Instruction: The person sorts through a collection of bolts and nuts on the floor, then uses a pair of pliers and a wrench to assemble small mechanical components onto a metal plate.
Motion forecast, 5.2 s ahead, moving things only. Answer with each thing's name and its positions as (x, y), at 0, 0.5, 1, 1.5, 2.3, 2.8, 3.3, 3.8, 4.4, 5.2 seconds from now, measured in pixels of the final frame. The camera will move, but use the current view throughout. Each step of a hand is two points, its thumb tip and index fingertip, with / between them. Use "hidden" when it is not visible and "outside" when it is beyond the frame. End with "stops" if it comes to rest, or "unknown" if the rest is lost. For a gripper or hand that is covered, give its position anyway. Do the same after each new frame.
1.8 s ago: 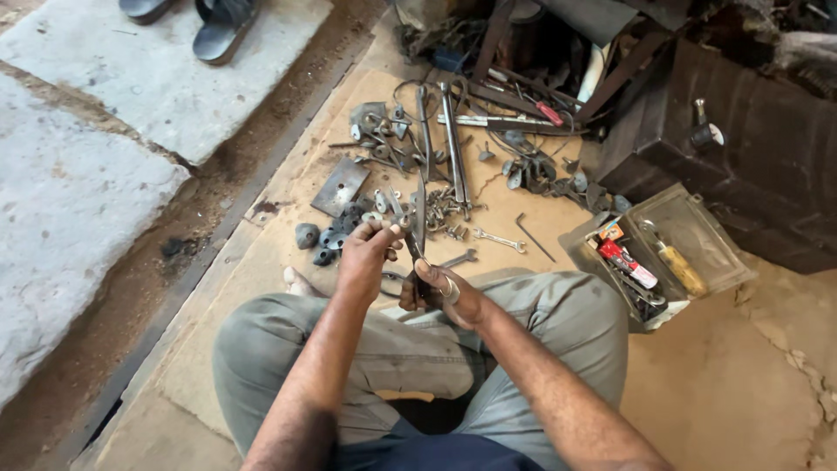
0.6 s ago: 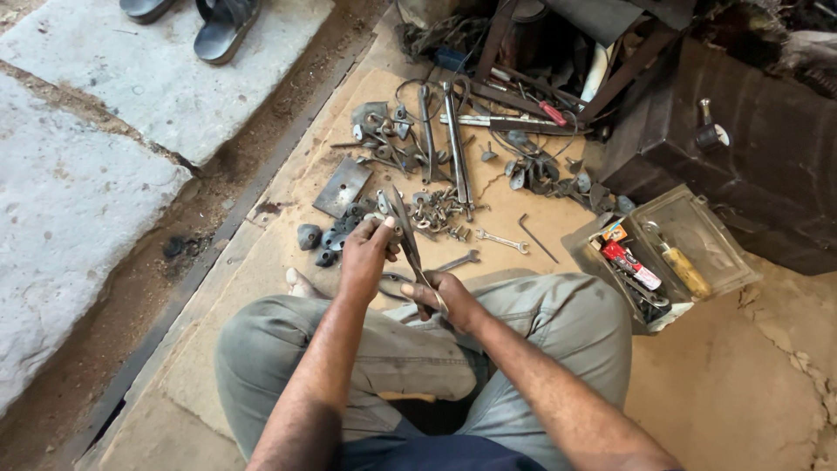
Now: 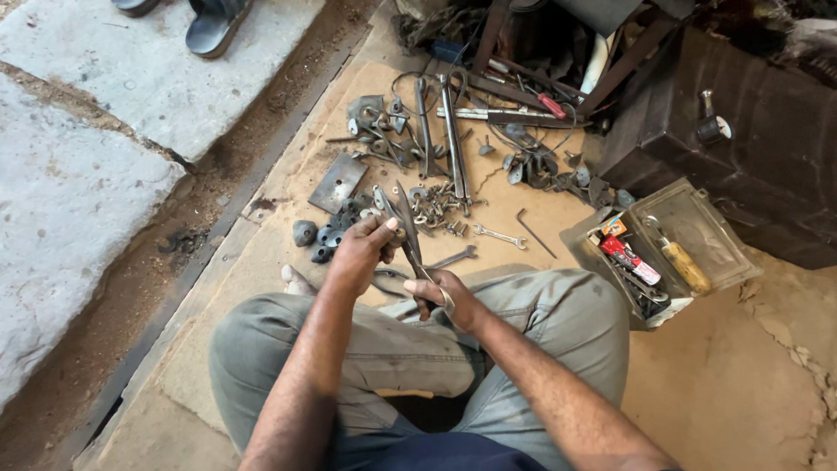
small bolt with washer: (398, 228) (400, 245) (391, 229) (404, 236) (401, 251) (389, 234) (399, 239) (392, 239) (398, 241) (393, 235)
left hand: (393, 222)/(395, 234) (397, 237)/(397, 248) (387, 224)/(389, 239) (400, 234)/(403, 247) (396, 242)/(397, 255) (383, 226)/(387, 239) (395, 237)/(400, 244) (388, 233)/(388, 246) (393, 238)/(396, 250) (387, 236)/(387, 232)

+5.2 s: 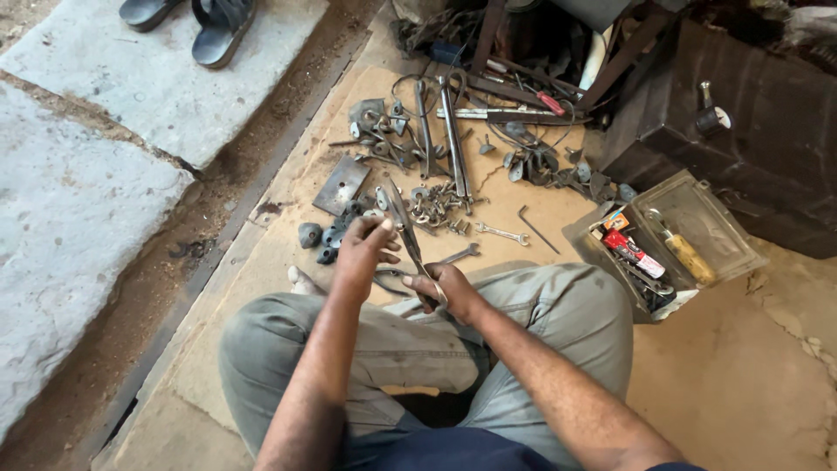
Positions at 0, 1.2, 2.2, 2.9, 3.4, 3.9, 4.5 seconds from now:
large metal scissors with brass handles: (412, 246) (412, 246) (413, 243) (410, 243) (405, 248) (405, 247) (523, 186)
left hand: (387, 227)/(388, 224) (400, 237)/(393, 227) (401, 236)/(395, 226) (400, 233)/(394, 225) (385, 231)/(384, 224) (377, 232)/(376, 223) (379, 222)/(376, 215)
right hand: (405, 280)/(423, 297) (410, 276)/(419, 293) (407, 272)/(424, 291) (406, 273)/(420, 291) (408, 279)/(419, 288) (400, 278)/(419, 290) (519, 217)/(540, 222)

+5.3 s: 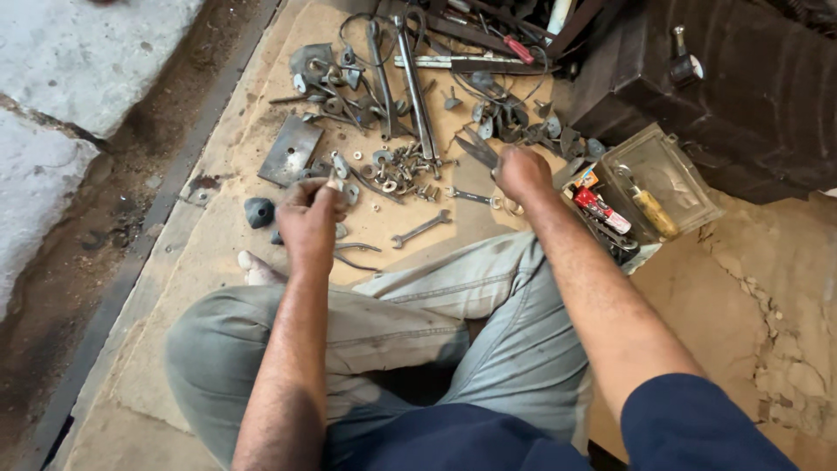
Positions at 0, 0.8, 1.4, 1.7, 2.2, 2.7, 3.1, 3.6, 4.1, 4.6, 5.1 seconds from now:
large metal scissors with brass handles: (492, 160) (480, 179) stops
small bolt with washer: (335, 186) (311, 157) (305, 160) (314, 170) (325, 172) (321, 179) (332, 179) (346, 186) stops
small shiny wrench: (472, 198) (472, 198) (472, 198) (472, 198) (459, 193) (458, 190) (418, 148) (391, 182) (402, 192) (395, 198) (376, 201)
dark steel pliers: (347, 254) (347, 254) (334, 236) (346, 242) stops
left hand: (329, 184)/(331, 182) (304, 164)/(313, 155) (295, 165)/(304, 158) (308, 174)/(313, 159) (325, 184)/(329, 169) (317, 189)/(323, 173) (324, 184)/(335, 171) (334, 189)/(349, 186) stops
right hand: (498, 172)/(504, 163) (364, 241)/(363, 225) (344, 247)/(339, 238) (367, 222)/(369, 217) (474, 196)/(475, 188) (463, 211)/(466, 203) (419, 180)/(420, 171) (384, 217)/(383, 210) (382, 217)/(381, 204) (381, 227)/(379, 215) (380, 225)/(377, 208)

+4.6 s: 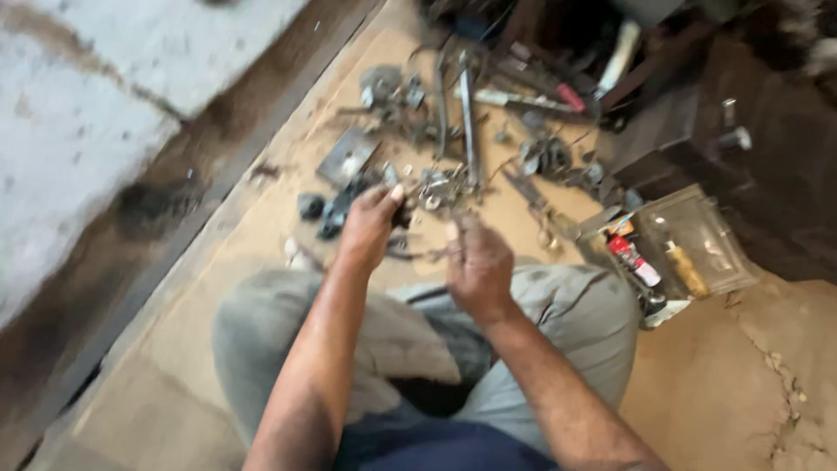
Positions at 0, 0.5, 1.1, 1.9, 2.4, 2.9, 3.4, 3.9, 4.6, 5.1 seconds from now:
small bolt with washer: (407, 190) (408, 192) (412, 194) (418, 197) (416, 197) (413, 197) (399, 195) (388, 189) (379, 174) (376, 169)
small shiny wrench: (452, 212) (436, 211) (448, 213) (453, 217) (436, 216) (433, 212) (483, 248) (449, 220) stops
dark steel pliers: (396, 246) (396, 246) (396, 246) (396, 246) (396, 246) (396, 246) (396, 246) (382, 246) (424, 205) (416, 209)
left hand: (401, 187)/(411, 190) (402, 189)/(410, 196) (404, 196)/(412, 190) (412, 204)/(418, 192) (411, 213)/(417, 195) (411, 210)/(414, 194) (398, 200)/(403, 192) (380, 185)/(388, 186) (371, 174)/(378, 178) (366, 170)/(374, 175)
right hand: (446, 235)/(447, 222) (446, 231)/(447, 215) (445, 235)/(449, 220) (450, 237)/(449, 220) (445, 238)/(446, 220) (438, 237)/(439, 226) (499, 250)/(495, 247) (399, 256)/(391, 248) (429, 233)/(420, 229) (422, 258)/(408, 218)

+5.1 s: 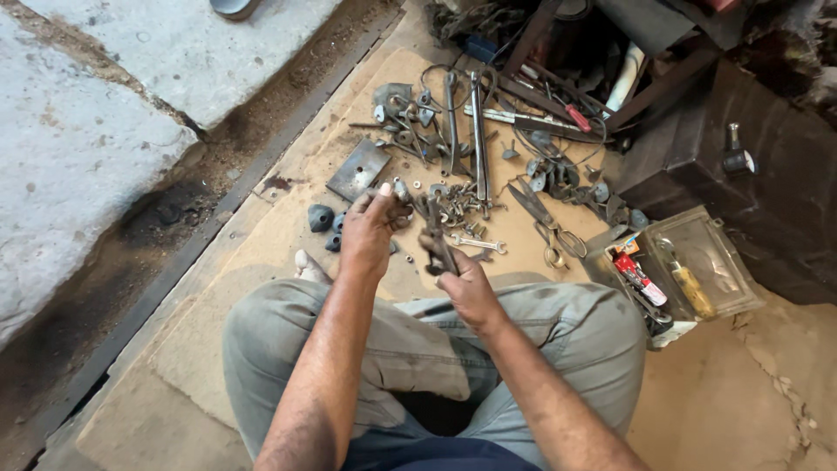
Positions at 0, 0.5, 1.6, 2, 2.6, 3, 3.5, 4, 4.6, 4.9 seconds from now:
small bolt with washer: (395, 188) (391, 188) (404, 188) (404, 188) (403, 188) (405, 188) (399, 196) (403, 201) stops
dark steel pliers: (434, 229) (418, 218) (414, 224) (410, 219) (410, 221) (410, 221) (402, 227) (395, 236) (412, 234) (412, 231)
left hand: (385, 189)/(393, 194) (381, 188)/(391, 196) (393, 192)/(396, 193) (402, 196)/(400, 187) (399, 199)/(398, 193) (399, 200)/(396, 194) (389, 191)/(404, 199) (396, 196)/(403, 205) (404, 200)/(411, 206) (398, 194)/(409, 204)
right hand: (438, 278)/(425, 237) (432, 262)/(427, 211) (420, 259)/(407, 233) (418, 259)/(401, 233) (419, 264)/(400, 234) (424, 266)/(405, 249) (430, 269)/(422, 261) (426, 262)/(396, 250) (432, 254)/(392, 253) (428, 256)/(395, 260)

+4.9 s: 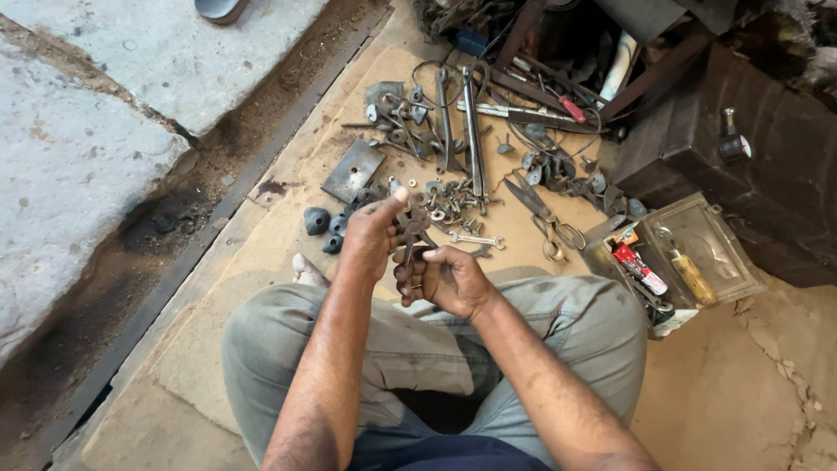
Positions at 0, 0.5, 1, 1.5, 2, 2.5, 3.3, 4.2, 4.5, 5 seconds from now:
small shiny wrench: (477, 238) (477, 238) (477, 238) (477, 238) (477, 238) (476, 242) (474, 247) (470, 211) (451, 216) (454, 212)
dark steel pliers: (416, 228) (416, 230) (418, 233) (420, 234) (425, 230) (387, 208) (396, 228) (416, 217) (430, 213) (444, 216)
left hand: (398, 191)/(409, 201) (401, 195)/(404, 202) (407, 199)/(410, 204) (411, 202)/(410, 204) (449, 240)/(448, 251) (404, 205)/(414, 218) (392, 216)/(413, 229) (401, 211)/(430, 232) (420, 209)/(445, 229) (434, 211)/(454, 239)
right hand: (430, 253)/(398, 258) (432, 255)/(397, 261) (433, 259)/(398, 263) (430, 260)/(403, 267) (454, 241)/(418, 247) (442, 243)/(445, 263) (494, 261)/(488, 237) (477, 220)/(471, 220) (462, 213)/(457, 225) (461, 213)/(457, 224)

